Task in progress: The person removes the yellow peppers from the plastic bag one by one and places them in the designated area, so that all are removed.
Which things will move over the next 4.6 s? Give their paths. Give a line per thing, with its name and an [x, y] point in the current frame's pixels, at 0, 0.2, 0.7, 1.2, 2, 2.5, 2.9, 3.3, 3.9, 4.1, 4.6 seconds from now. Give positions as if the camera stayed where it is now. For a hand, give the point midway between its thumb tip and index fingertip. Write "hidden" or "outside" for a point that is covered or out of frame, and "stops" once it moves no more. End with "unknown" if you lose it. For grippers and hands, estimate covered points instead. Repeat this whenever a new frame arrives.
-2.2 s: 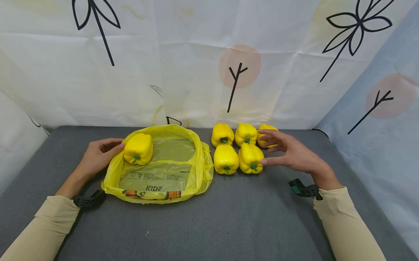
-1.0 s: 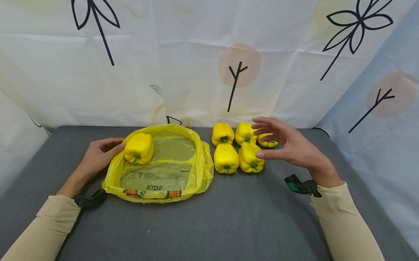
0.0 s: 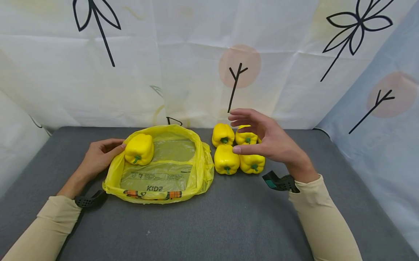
right hand: [231, 131] [226, 129] [209, 125] [194, 125] [175, 118] [166, 112] [160, 108] [158, 108] [153, 114] [151, 116] [150, 123]

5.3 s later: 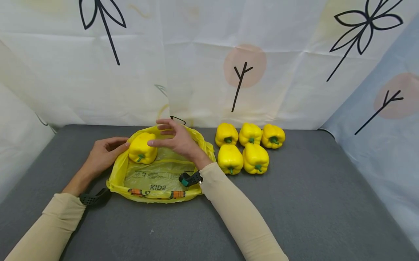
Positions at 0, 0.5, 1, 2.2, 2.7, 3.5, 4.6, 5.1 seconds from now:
yellow bell pepper: [143, 148] [143, 148] [143, 148] [142, 150] [142, 151] [143, 151] [142, 142] [141, 136]
right hand: [151, 132] [150, 136] [149, 138] [143, 144] [143, 147] [144, 147] [142, 138] [143, 131]

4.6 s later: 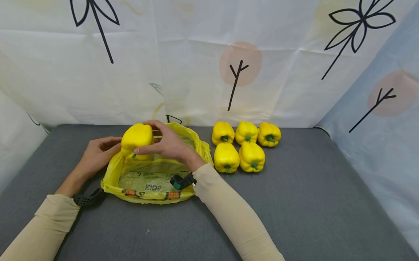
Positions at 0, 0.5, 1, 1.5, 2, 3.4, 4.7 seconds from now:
yellow bell pepper: [137, 141] [136, 135] [133, 132] [129, 129] [126, 130] [165, 136] [218, 153]
left hand: [121, 142] [122, 142] [120, 142] [119, 146] [116, 150] [122, 142] [122, 143]
right hand: [138, 137] [138, 131] [135, 128] [131, 125] [129, 126] [166, 133] [217, 151]

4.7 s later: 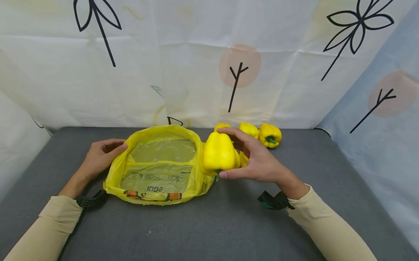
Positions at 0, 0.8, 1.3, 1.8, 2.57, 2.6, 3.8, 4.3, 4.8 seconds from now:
yellow bell pepper: [218, 154] [242, 153] [254, 149] [275, 141] [287, 145] [287, 146] [281, 156] [279, 159] [277, 160]
right hand: [217, 152] [243, 152] [255, 147] [276, 140] [287, 142] [287, 143] [282, 152] [279, 156] [277, 157]

